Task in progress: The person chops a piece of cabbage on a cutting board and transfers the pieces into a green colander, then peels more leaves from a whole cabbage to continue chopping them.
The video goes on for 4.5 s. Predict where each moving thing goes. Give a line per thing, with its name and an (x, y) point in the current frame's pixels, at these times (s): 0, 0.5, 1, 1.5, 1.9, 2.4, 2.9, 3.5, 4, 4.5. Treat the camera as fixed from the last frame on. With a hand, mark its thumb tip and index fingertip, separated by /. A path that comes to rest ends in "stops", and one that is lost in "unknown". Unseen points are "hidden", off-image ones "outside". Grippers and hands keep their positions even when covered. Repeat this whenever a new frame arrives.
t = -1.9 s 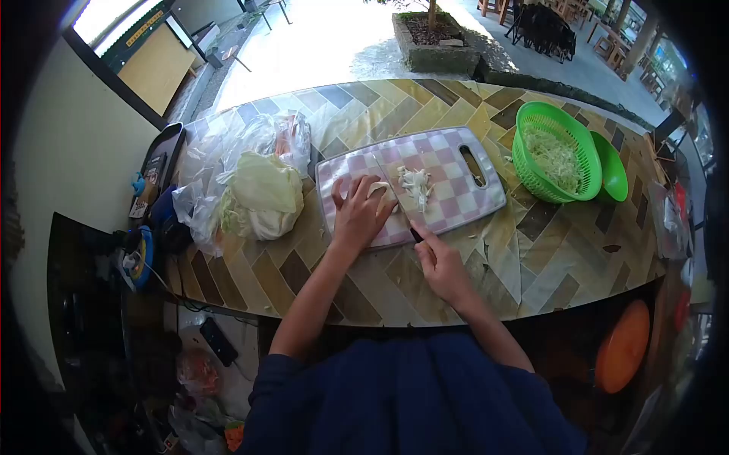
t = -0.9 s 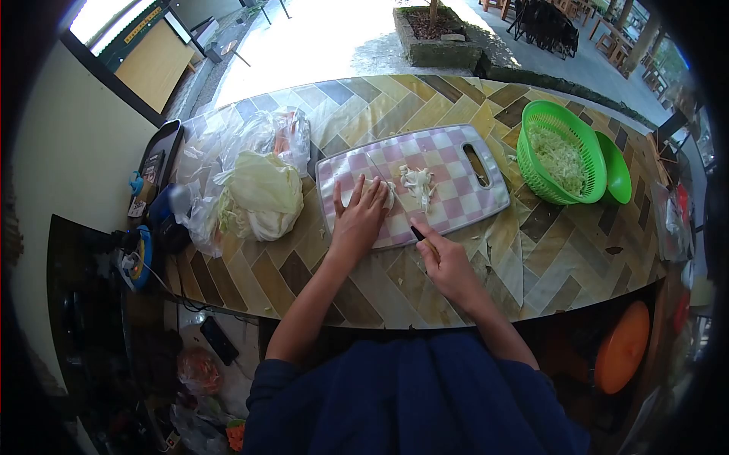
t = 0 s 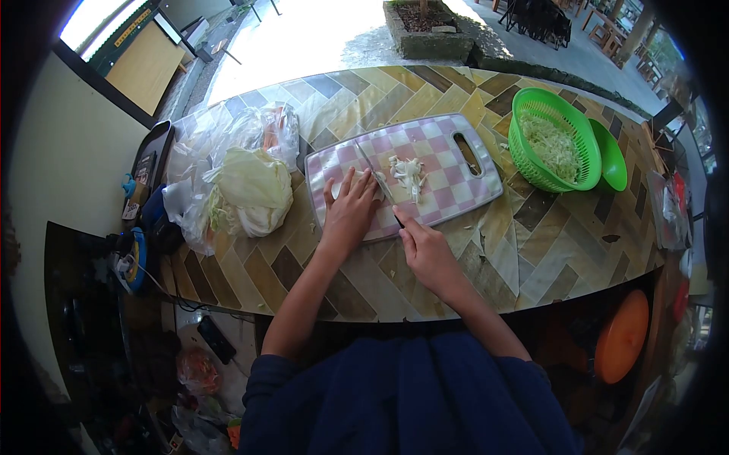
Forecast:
black-handled kitchen knife: (382, 187) (380, 183) (383, 184) (387, 185) (380, 189) (381, 184) (398, 180) (391, 189) (394, 184) (395, 179)
left hand: (375, 204)/(373, 181) (376, 204)/(373, 180) (377, 205)/(373, 181) (381, 202)/(374, 180) (380, 202)/(373, 183) (380, 203)/(373, 180) (380, 201)/(369, 178) (382, 204)/(386, 192) (381, 203)/(384, 187) (379, 190)/(375, 170)
right hand: (401, 233)/(396, 207) (397, 225)/(392, 200) (400, 225)/(392, 199) (409, 225)/(405, 199) (401, 234)/(395, 206) (399, 225)/(393, 198) (420, 227)/(420, 210) (415, 235)/(419, 221) (422, 223)/(422, 211) (422, 221)/(421, 210)

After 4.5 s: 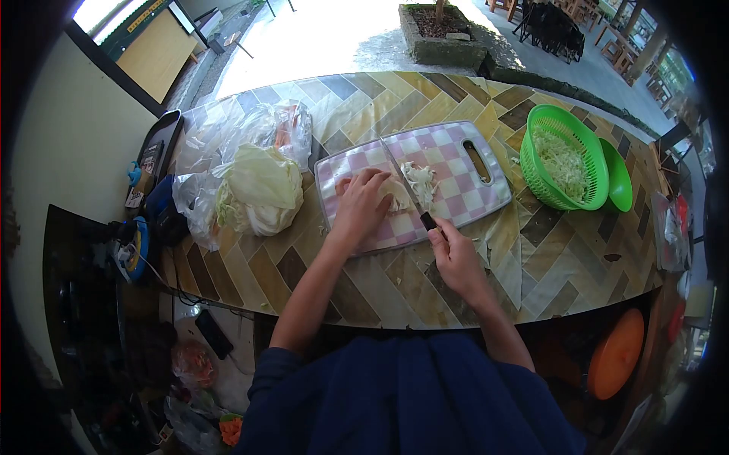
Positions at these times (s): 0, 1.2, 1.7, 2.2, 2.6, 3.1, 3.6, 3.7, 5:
black-handled kitchen knife: (408, 188) (403, 197) (400, 200) (393, 189) (399, 191) (396, 193) (402, 195) (411, 192) (404, 201)
right hand: (432, 231)/(432, 220) (424, 244)/(427, 231) (420, 247)/(425, 232) (409, 233)/(414, 221) (422, 235)/(424, 225) (419, 234)/(423, 233) (423, 238)/(426, 227) (432, 237)/(433, 227) (427, 248)/(431, 234)

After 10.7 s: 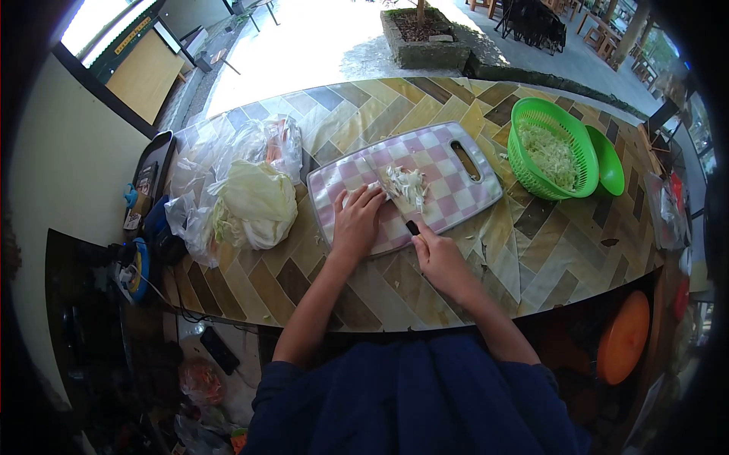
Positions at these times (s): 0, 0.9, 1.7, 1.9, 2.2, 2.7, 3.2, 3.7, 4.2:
right hand: (415, 237)/(417, 222) (417, 235)/(415, 216) (416, 247)/(419, 234) (414, 243)/(417, 231) (410, 240)/(414, 228) (418, 249)/(421, 237) (408, 250)/(413, 236) (405, 238)/(410, 223) (412, 245)/(406, 220)

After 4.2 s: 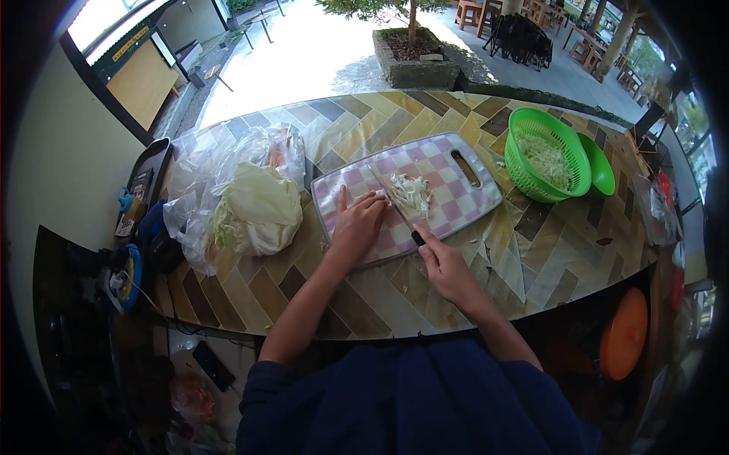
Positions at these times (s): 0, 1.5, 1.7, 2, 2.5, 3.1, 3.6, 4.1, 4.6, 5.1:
right hand: (422, 248)/(416, 223) (439, 243)/(426, 221) (433, 242)/(420, 218) (427, 240)/(417, 216) (436, 246)/(429, 222) (429, 250)/(422, 228) (433, 252)/(428, 227) (429, 256)/(423, 229) (414, 240)/(409, 216) (427, 245)/(420, 220)

